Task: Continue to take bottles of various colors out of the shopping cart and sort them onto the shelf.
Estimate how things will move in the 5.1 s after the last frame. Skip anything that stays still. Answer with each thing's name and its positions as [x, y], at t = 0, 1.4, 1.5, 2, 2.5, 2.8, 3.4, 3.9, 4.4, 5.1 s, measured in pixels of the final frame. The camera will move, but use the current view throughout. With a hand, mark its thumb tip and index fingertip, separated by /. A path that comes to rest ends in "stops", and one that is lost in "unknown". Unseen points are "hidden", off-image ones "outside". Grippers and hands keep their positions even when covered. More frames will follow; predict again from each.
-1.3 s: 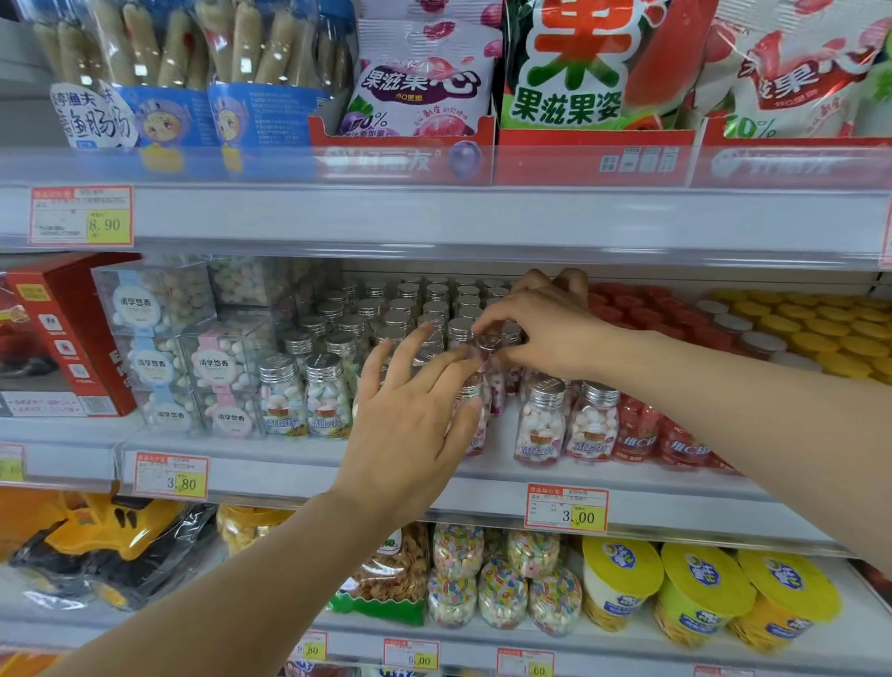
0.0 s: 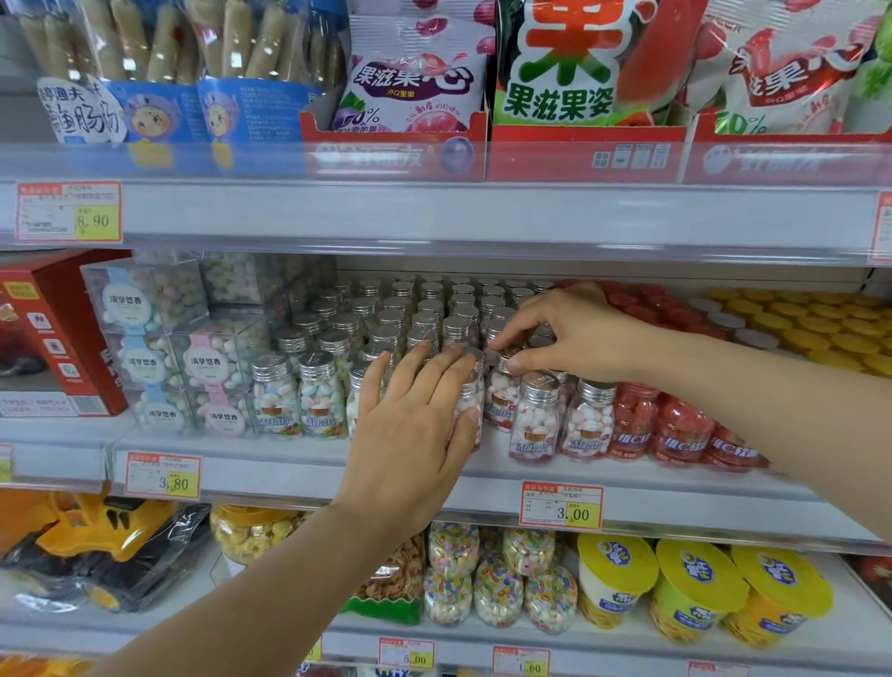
silver-capped bottle of pink and white candy: [537, 417] [537, 417] [537, 417] [537, 417] [537, 417] [537, 417] [537, 417] [502, 411] stops
left hand: [468, 399]/[468, 360] [442, 393]/[454, 371] [442, 395]/[455, 372] [440, 393]/[454, 370] [439, 388]/[437, 358] [454, 399]/[444, 366] [453, 399]/[445, 366] [453, 396]/[449, 359] [481, 391]/[465, 355] [511, 388]/[498, 365]
right hand: [497, 362]/[486, 342] [458, 344]/[453, 331] [462, 344]/[460, 323] [489, 362]/[484, 334] [444, 351]/[457, 333] [449, 344]/[456, 337] [502, 381]/[511, 355] [482, 396]/[471, 363] [504, 357]/[507, 331] [559, 373]/[562, 341]

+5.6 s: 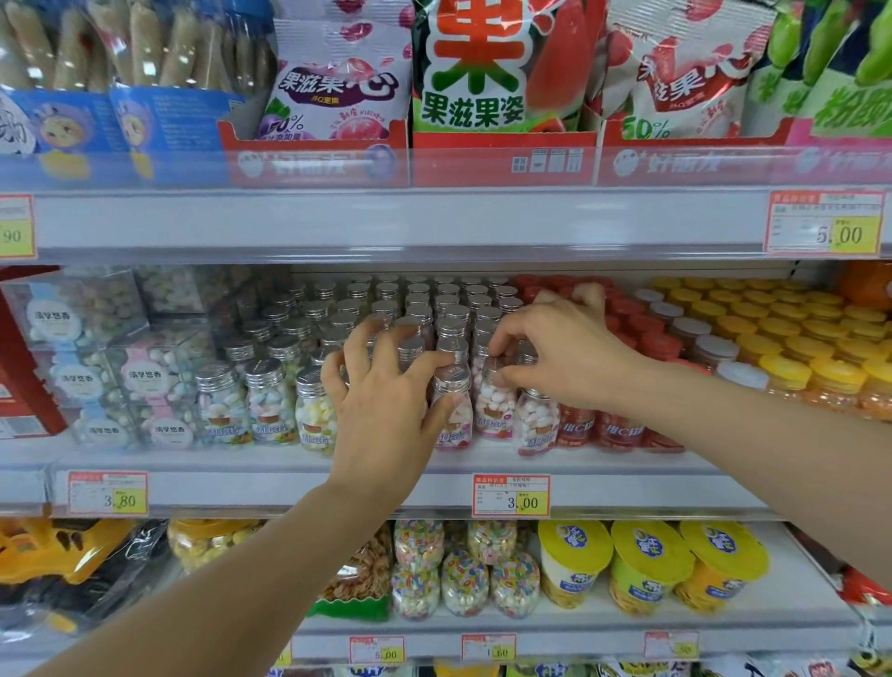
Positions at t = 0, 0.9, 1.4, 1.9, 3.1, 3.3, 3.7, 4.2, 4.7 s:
left hand: [451, 393]/[444, 361] [496, 390]/[488, 362] [496, 392]/[489, 364] [463, 366]/[455, 337] [458, 381]/[449, 358] [424, 356]/[418, 337] [404, 367]/[404, 363] [403, 366]/[406, 347] [392, 370]/[400, 348]
right hand: [478, 368]/[481, 343] [526, 390]/[527, 367] [522, 388]/[533, 365] [489, 333]/[483, 312] [479, 351]/[473, 331] [464, 318]/[464, 308] [428, 318]/[446, 319] [427, 308]/[446, 313] [443, 296]/[446, 318]

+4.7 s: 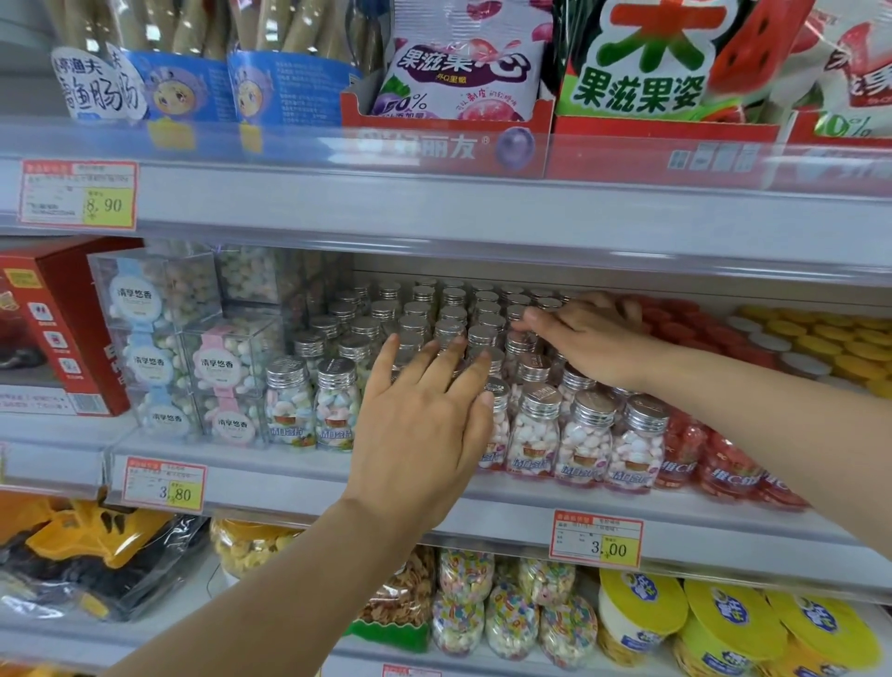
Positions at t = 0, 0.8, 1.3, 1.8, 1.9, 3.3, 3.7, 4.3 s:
left hand: [477, 384]/[480, 359] [480, 385]/[479, 360] [479, 385]/[478, 362] [479, 385]/[479, 361] [479, 385]/[479, 361] [487, 392]/[477, 358] [533, 412]/[523, 373] [575, 411]/[555, 367]
right hand: [527, 306]/[519, 331] [504, 304]/[525, 331] [505, 329]/[517, 339] [498, 328]/[519, 335] [501, 327]/[518, 332] [539, 335]/[527, 318] [578, 427]/[574, 372] [621, 429]/[635, 386]

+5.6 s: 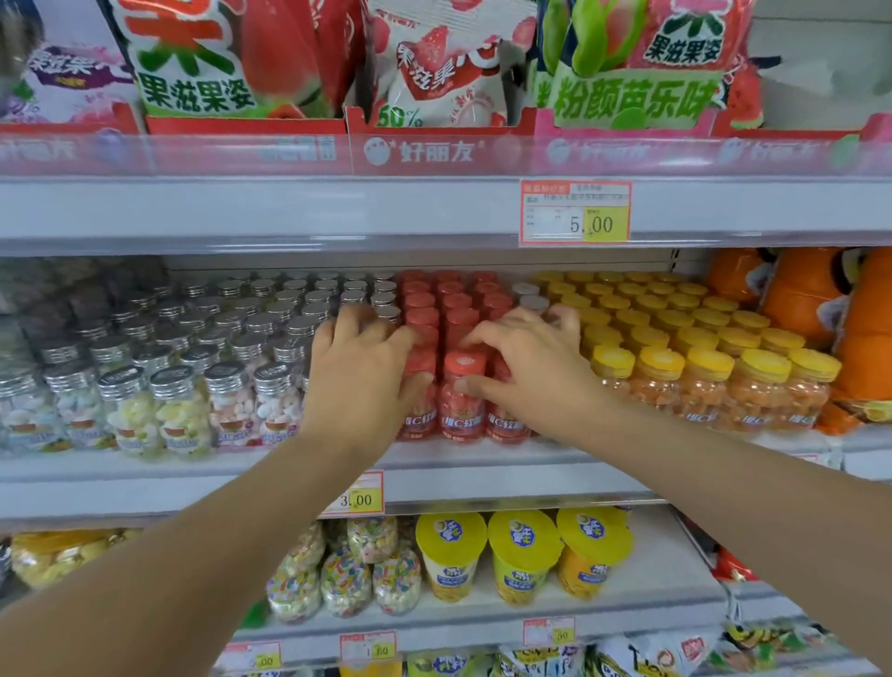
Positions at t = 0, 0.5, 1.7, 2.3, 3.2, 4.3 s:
left hand: [430, 368]/[417, 331] [433, 372]/[426, 331] [535, 375]/[502, 349] [490, 349]/[472, 333] [609, 374]/[576, 346] [618, 395]/[605, 355]
right hand: [446, 373]/[457, 334] [452, 381]/[457, 341] [552, 352]/[537, 331] [486, 331]/[502, 318] [613, 364]/[601, 329] [660, 371]/[650, 337]

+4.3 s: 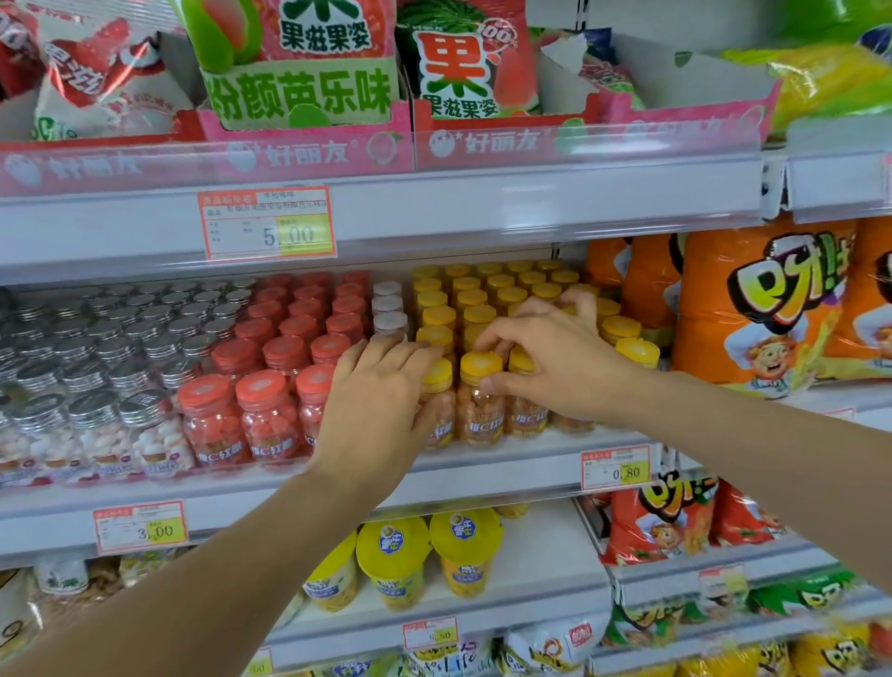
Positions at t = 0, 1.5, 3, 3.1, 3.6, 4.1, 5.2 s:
left hand: [438, 401]/[431, 358] [546, 378]/[521, 344] outside outside outside outside outside
right hand: [470, 374]/[468, 338] [587, 359]/[578, 326] [46, 378]/[103, 361] [54, 358]/[104, 327] outside outside outside

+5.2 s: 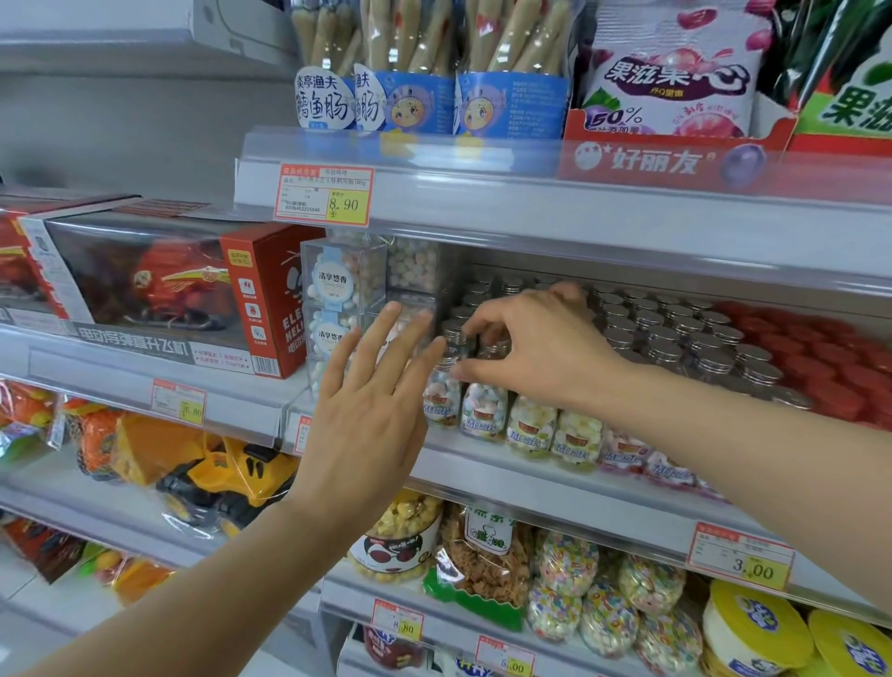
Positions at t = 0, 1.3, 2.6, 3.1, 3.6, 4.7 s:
left hand: [416, 392]/[432, 340] [436, 393]/[439, 352] [496, 399]/[499, 351] [478, 382]/[472, 335] [474, 394]/[469, 337] [472, 402]/[463, 339]
right hand: [439, 358]/[457, 318] [471, 378]/[480, 348] [527, 417]/[532, 368] [512, 326]/[501, 304] [491, 339]/[483, 321] [492, 344]/[486, 325]

